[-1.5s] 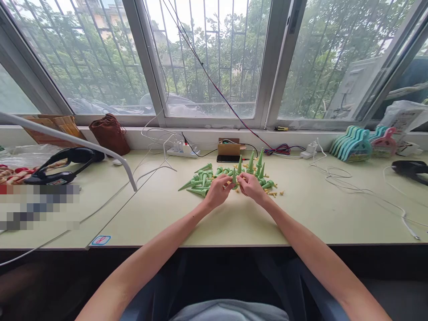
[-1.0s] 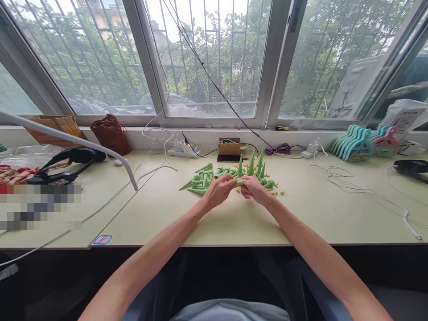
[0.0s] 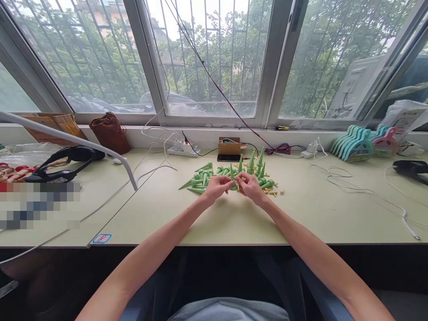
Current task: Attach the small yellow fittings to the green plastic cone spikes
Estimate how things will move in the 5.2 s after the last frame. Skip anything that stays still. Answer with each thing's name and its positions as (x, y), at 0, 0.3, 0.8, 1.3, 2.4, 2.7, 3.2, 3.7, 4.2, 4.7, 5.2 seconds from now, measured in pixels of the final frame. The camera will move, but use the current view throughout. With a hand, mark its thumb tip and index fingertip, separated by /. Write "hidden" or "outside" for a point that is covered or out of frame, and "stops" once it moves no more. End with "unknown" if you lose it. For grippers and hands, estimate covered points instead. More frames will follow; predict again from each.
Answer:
right hand: (234, 177)/(239, 183) (235, 178)/(238, 185) (235, 177)/(239, 184) (235, 176)/(240, 182) (229, 184)/(238, 187) (229, 184)/(238, 187) (230, 181)/(238, 185) (230, 182)/(238, 185) (229, 182)/(237, 185) (237, 180)/(240, 184) (239, 189)/(239, 190)

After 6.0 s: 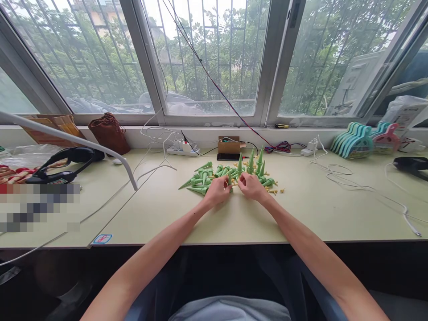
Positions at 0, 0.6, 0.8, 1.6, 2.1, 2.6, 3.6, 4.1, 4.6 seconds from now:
green plastic cone spike: (230, 185) (231, 188) (231, 188) (231, 188) (230, 186) (226, 178) (227, 179) stops
left hand: (231, 186)/(229, 188) (233, 174)/(226, 182) (234, 175)/(230, 184) (233, 182)/(230, 177) (232, 182)/(230, 185) (229, 176)/(226, 180) (233, 175)/(227, 180) stops
right hand: (240, 182)/(241, 184) (239, 172)/(241, 177) (237, 174)/(238, 180) (240, 172)/(241, 176) (239, 173)/(240, 177) (238, 175)/(239, 179) (236, 177)/(236, 180) (234, 179)/(235, 183) (234, 180)/(236, 185)

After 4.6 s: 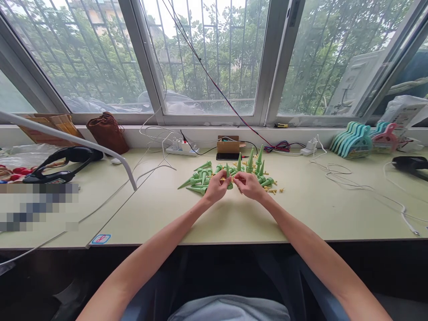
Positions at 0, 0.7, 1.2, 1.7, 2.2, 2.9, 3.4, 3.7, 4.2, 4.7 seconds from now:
right hand: (233, 179)/(235, 185) (234, 179)/(236, 184) (233, 180)/(236, 185) (232, 184)/(236, 188) (230, 186)/(235, 190) (229, 188)/(232, 191) (230, 186)/(233, 190) stops

